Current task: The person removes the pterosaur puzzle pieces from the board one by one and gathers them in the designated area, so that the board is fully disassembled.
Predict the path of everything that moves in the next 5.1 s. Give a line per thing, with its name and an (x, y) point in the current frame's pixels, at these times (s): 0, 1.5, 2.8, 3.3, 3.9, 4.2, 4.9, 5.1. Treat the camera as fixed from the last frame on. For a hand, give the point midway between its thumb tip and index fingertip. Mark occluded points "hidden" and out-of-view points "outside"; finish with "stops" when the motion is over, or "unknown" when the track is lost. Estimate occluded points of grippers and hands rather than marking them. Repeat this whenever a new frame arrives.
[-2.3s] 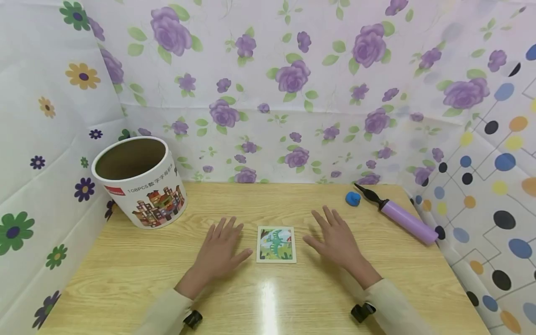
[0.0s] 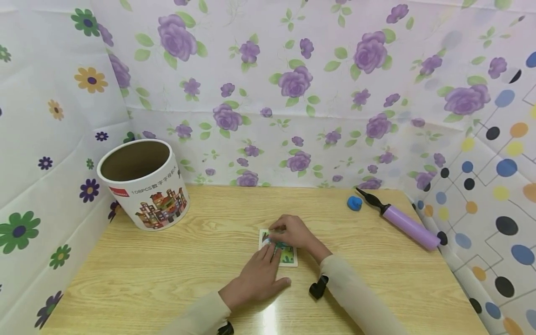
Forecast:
puzzle corner piece with dark green leaves: (266, 236) (267, 237) (268, 237) (274, 233) (302, 232) (308, 235) stops
right hand: (265, 231) (263, 234) (263, 231) (271, 224) (298, 223) (302, 225) stops

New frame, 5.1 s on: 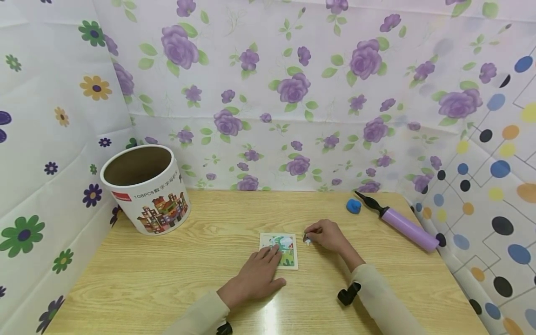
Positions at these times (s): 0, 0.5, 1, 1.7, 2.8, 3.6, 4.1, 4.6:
right hand: (302, 231) (300, 229) (290, 229) (274, 232) (269, 239) (271, 236) stops

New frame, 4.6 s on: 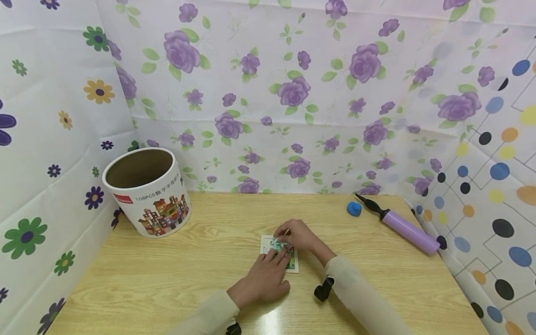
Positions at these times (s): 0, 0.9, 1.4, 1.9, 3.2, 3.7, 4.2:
white and teal puzzle edge piece: (277, 243) (301, 240) (319, 240) stops
right hand: (273, 235) (297, 231) (315, 232) (316, 234) (314, 229) (296, 230) (283, 236)

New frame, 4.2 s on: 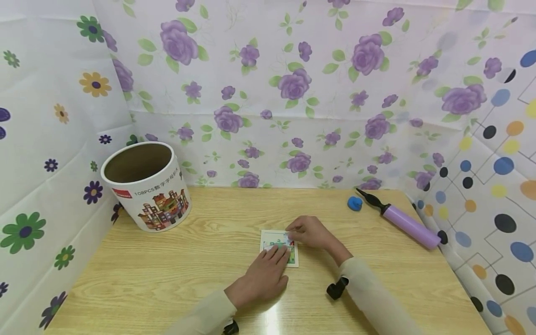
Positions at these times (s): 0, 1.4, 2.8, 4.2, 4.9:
pale blue puzzle corner piece with red mark: (289, 239) (289, 238) (319, 232) (338, 236) (337, 237)
right hand: (283, 231) (281, 238) (313, 224) (331, 229) (326, 222)

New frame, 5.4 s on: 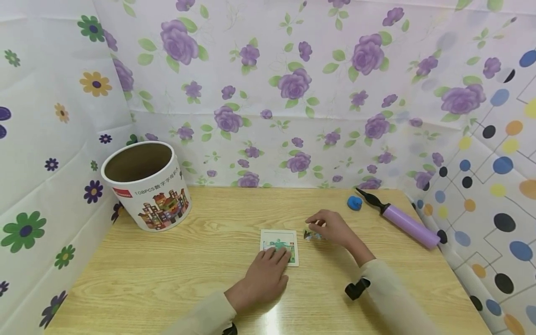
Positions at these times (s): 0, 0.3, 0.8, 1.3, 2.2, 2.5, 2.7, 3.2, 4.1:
pale blue puzzle edge piece: (268, 246) (268, 246) (268, 246) (268, 246) (268, 246) (268, 247) (268, 247) (269, 246) (281, 238)
right hand: (304, 223) (293, 225) (280, 228) (272, 232) (266, 240) (266, 242) (267, 242) (266, 241) (279, 232)

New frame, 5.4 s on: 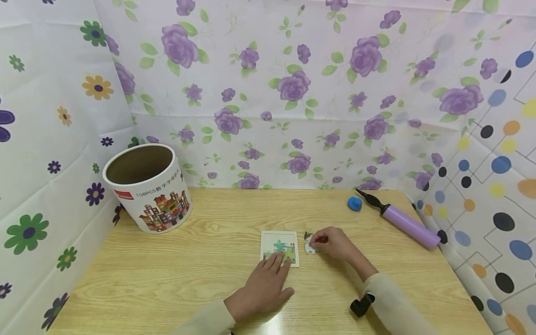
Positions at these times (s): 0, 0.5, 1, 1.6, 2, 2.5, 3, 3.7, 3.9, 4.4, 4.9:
teal puzzle piece with pterosaur body: (280, 247) (280, 247) (280, 247) (280, 247) (280, 247) (281, 249) (280, 249) (279, 247) (282, 243) (301, 240) (318, 246)
right hand: (307, 243) (305, 241) (295, 239) (280, 236) (274, 239) (274, 240) (274, 240) (275, 236) (278, 232) (297, 231) (312, 234)

